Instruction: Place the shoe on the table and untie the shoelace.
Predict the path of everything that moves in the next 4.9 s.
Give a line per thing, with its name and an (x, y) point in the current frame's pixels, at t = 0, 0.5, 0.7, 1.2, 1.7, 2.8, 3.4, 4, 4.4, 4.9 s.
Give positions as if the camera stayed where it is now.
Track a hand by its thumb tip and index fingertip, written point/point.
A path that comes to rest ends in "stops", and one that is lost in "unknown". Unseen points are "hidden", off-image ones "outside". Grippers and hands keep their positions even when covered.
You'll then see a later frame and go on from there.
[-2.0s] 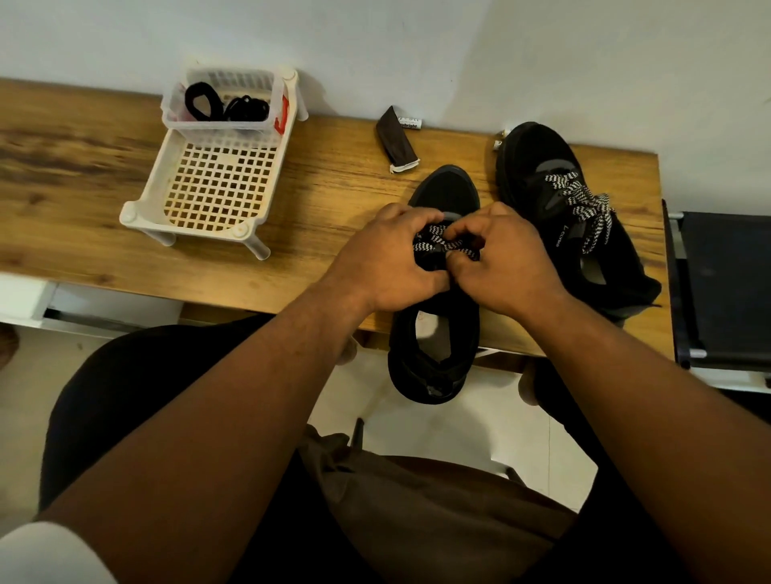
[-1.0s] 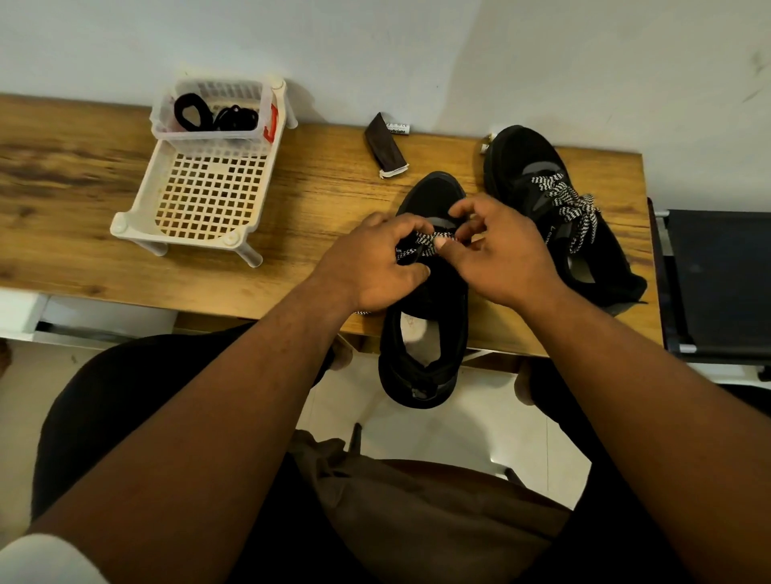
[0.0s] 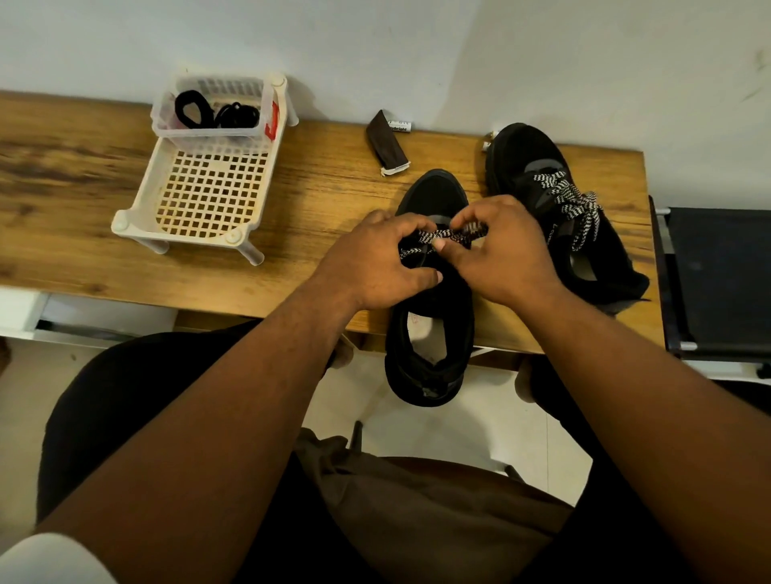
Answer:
black sneaker: (431, 293) (430, 293) (431, 294) (432, 295) (432, 293) (428, 298) (416, 314) (429, 304) (434, 297) (435, 302)
black-and-white striped shoelace: (442, 238) (450, 242) (436, 245) (439, 244) (463, 245) (444, 250) (448, 252) (441, 238) (447, 238) (452, 235)
left hand: (438, 272)/(431, 219) (438, 272)/(433, 218) (437, 275)/(434, 218) (436, 274)/(435, 219) (436, 274)/(436, 222) (420, 279)/(428, 235) (431, 251)/(437, 241) (439, 261)/(448, 225) (427, 226)/(423, 234) (442, 244)/(434, 235)
right hand: (440, 237)/(453, 231) (468, 219)/(477, 215) (435, 249)/(440, 238) (433, 252)/(442, 230) (514, 206)/(522, 198) (478, 221)/(476, 227) (439, 316)/(459, 308) (450, 292)/(458, 285) (462, 281)/(469, 279) (458, 284)/(467, 279)

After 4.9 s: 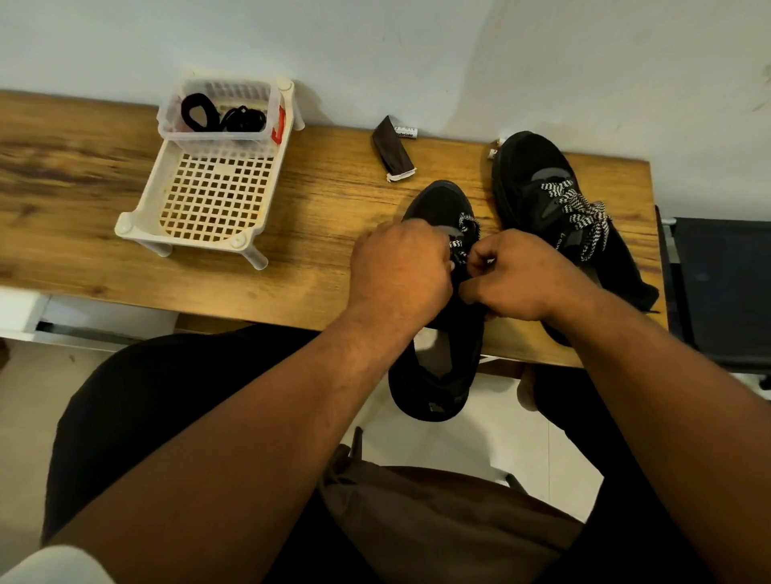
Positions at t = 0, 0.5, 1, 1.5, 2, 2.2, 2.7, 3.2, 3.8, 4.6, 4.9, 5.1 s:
black-and-white striped shoelace: (459, 243) (462, 247) (462, 247) (454, 245) (438, 243) (436, 242) (454, 241) (448, 241) (443, 238) (444, 243) (450, 245) (417, 244)
left hand: (449, 252)/(441, 243) (451, 282)/(450, 262) (451, 275)/(450, 251) (434, 235)/(426, 214) (396, 208)/(401, 217) (411, 221)/(398, 220) (447, 252)/(440, 230) (422, 235)/(421, 237) (413, 215)/(414, 224) (434, 240)/(427, 209) (434, 229)/(426, 235) (373, 201)/(365, 198)
right hand: (464, 292)/(473, 287) (464, 294)/(473, 289) (460, 289)/(470, 284) (463, 281)/(472, 280) (475, 276)/(481, 279) (464, 280)/(477, 283) stops

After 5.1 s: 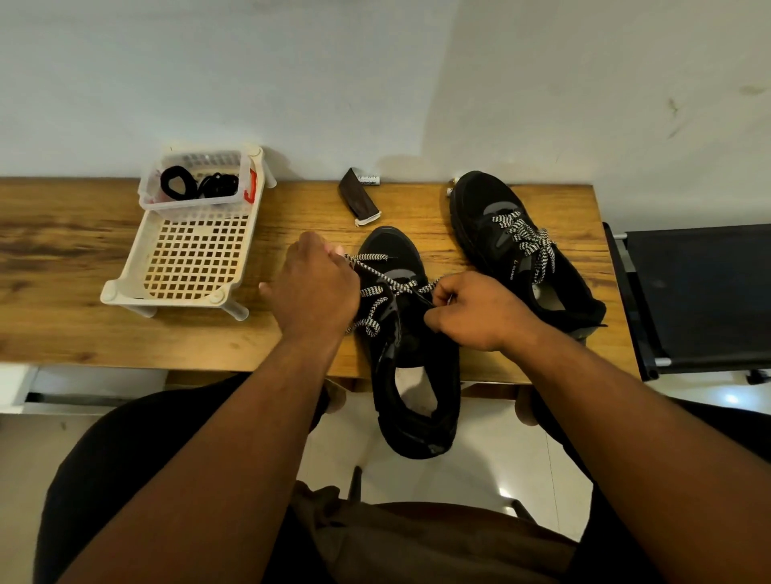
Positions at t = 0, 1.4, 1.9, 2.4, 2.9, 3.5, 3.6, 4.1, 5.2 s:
black sneaker: (407, 340) (402, 343) (398, 331) (397, 341) (397, 344) (391, 338) (390, 340) (395, 346) (400, 348)
black-and-white striped shoelace: (383, 283) (379, 282) (386, 279) (384, 291) (399, 293) (381, 293) (371, 298) (386, 295) (376, 297)
left hand: (337, 249)/(330, 247) (324, 237)/(347, 237) (340, 233)/(356, 246) (337, 242)/(349, 254) (401, 300)/(399, 284) (367, 270)/(361, 273) (352, 265)/(335, 252) (391, 332)/(401, 266) (395, 331)/(384, 266)
right hand: (427, 316)/(438, 317) (417, 302)/(428, 296) (431, 305)/(436, 291) (424, 309)/(428, 295) (405, 309)/(418, 295) (416, 312)/(400, 269) (415, 312)/(397, 270) (410, 289)/(408, 290) (393, 298)/(393, 287)

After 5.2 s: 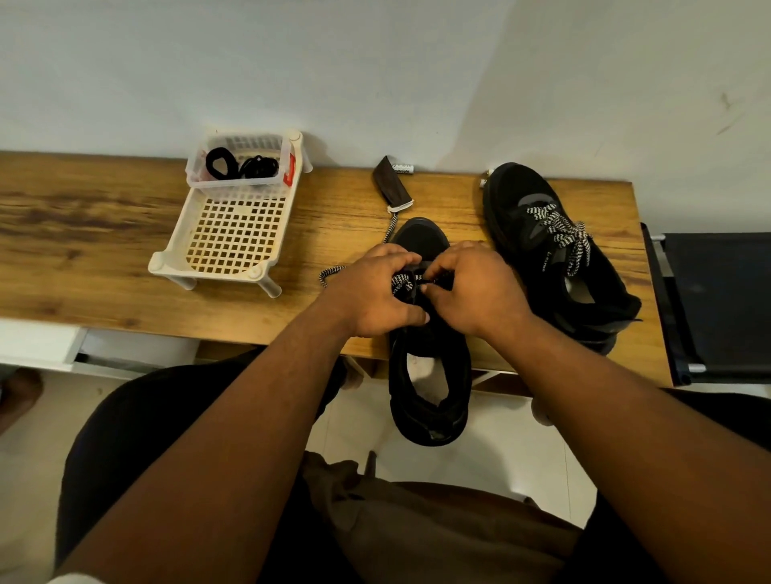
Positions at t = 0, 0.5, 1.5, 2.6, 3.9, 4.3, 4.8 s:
black-and-white striped shoelace: (407, 281) (418, 276) (434, 268) (428, 274) (430, 276) (407, 282) (454, 279)
left hand: (425, 315)/(416, 251) (427, 310)/(416, 251) (419, 308)/(417, 252) (432, 307)/(418, 252) (434, 306)/(419, 255) (428, 312)/(422, 254) (435, 298)/(420, 259)
right hand: (424, 282)/(424, 272) (439, 259)/(442, 252) (470, 254)/(464, 257) (463, 250)/(460, 249) (458, 256)/(458, 243) (421, 298)/(420, 279) (502, 235)/(494, 230)

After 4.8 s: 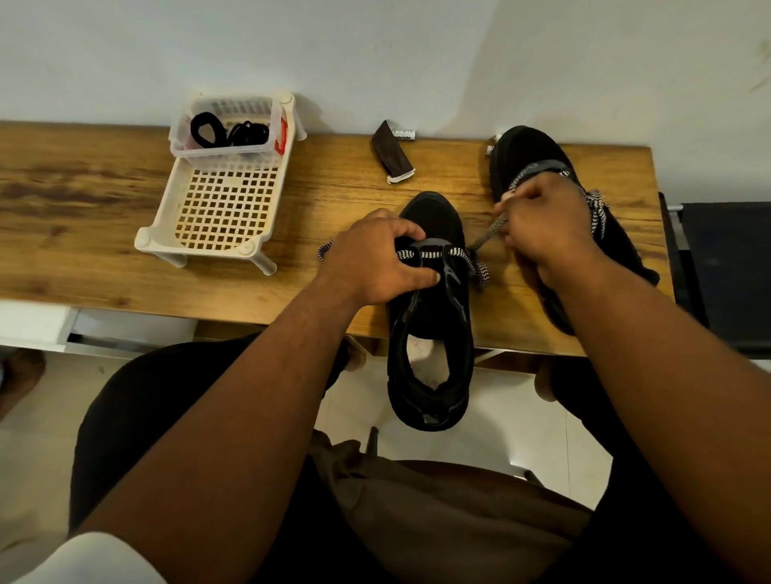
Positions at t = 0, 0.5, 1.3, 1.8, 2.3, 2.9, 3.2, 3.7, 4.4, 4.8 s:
black sneaker: (430, 311) (428, 311) (426, 286) (428, 285) (430, 288) (424, 280) stops
black-and-white striped shoelace: (458, 253) (425, 256) (421, 231) (388, 225) (419, 233) (380, 233) (412, 224) (381, 232) (376, 214) (379, 220)
left hand: (437, 274)/(422, 232) (416, 254)/(406, 251) (409, 236)/(406, 221) (358, 214)/(370, 220) (409, 227)/(406, 224) (370, 199)/(383, 196) (416, 217)/(410, 206) (368, 205)/(376, 201) (349, 189)/(341, 188) (374, 199)/(380, 198)
right hand: (511, 205)/(502, 200) (431, 275)/(446, 264) (429, 259)/(455, 240) (446, 259)/(455, 241) (438, 253)/(450, 238) (453, 245)/(460, 238) (446, 246)/(457, 235) stops

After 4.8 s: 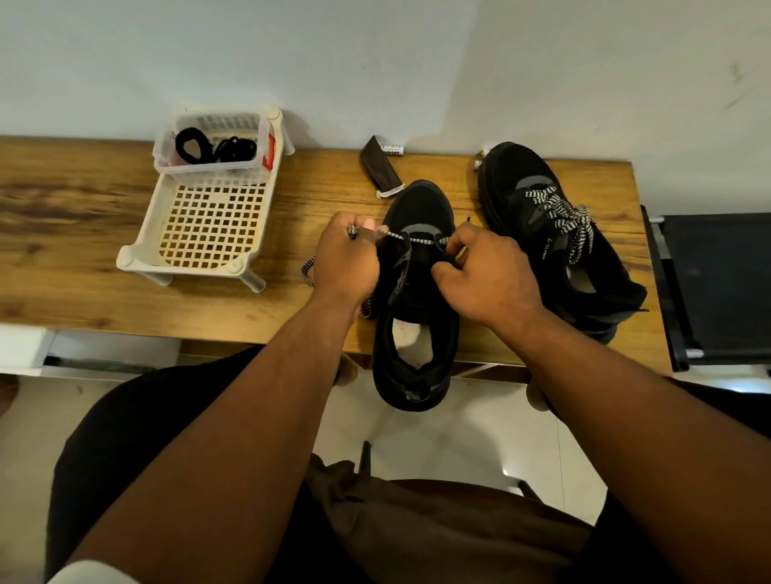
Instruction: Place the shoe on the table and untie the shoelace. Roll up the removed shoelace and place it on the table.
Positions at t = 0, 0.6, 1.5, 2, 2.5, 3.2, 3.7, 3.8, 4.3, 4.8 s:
black sneaker: (417, 296) (416, 297) (417, 289) (420, 290) (422, 321) stops
black-and-white striped shoelace: (370, 236) (406, 243) (391, 232) (361, 258) (360, 273) hidden hidden hidden hidden hidden
left hand: (365, 215)/(370, 214) (400, 232)/(393, 232) (382, 222)/(370, 195) (341, 214)/(355, 207) (416, 171)/(412, 193) unknown
right hand: (436, 261)/(446, 253) (436, 257)/(444, 254) (443, 255)/(453, 253) (448, 254)/(455, 254) (433, 197)/(419, 177) unknown

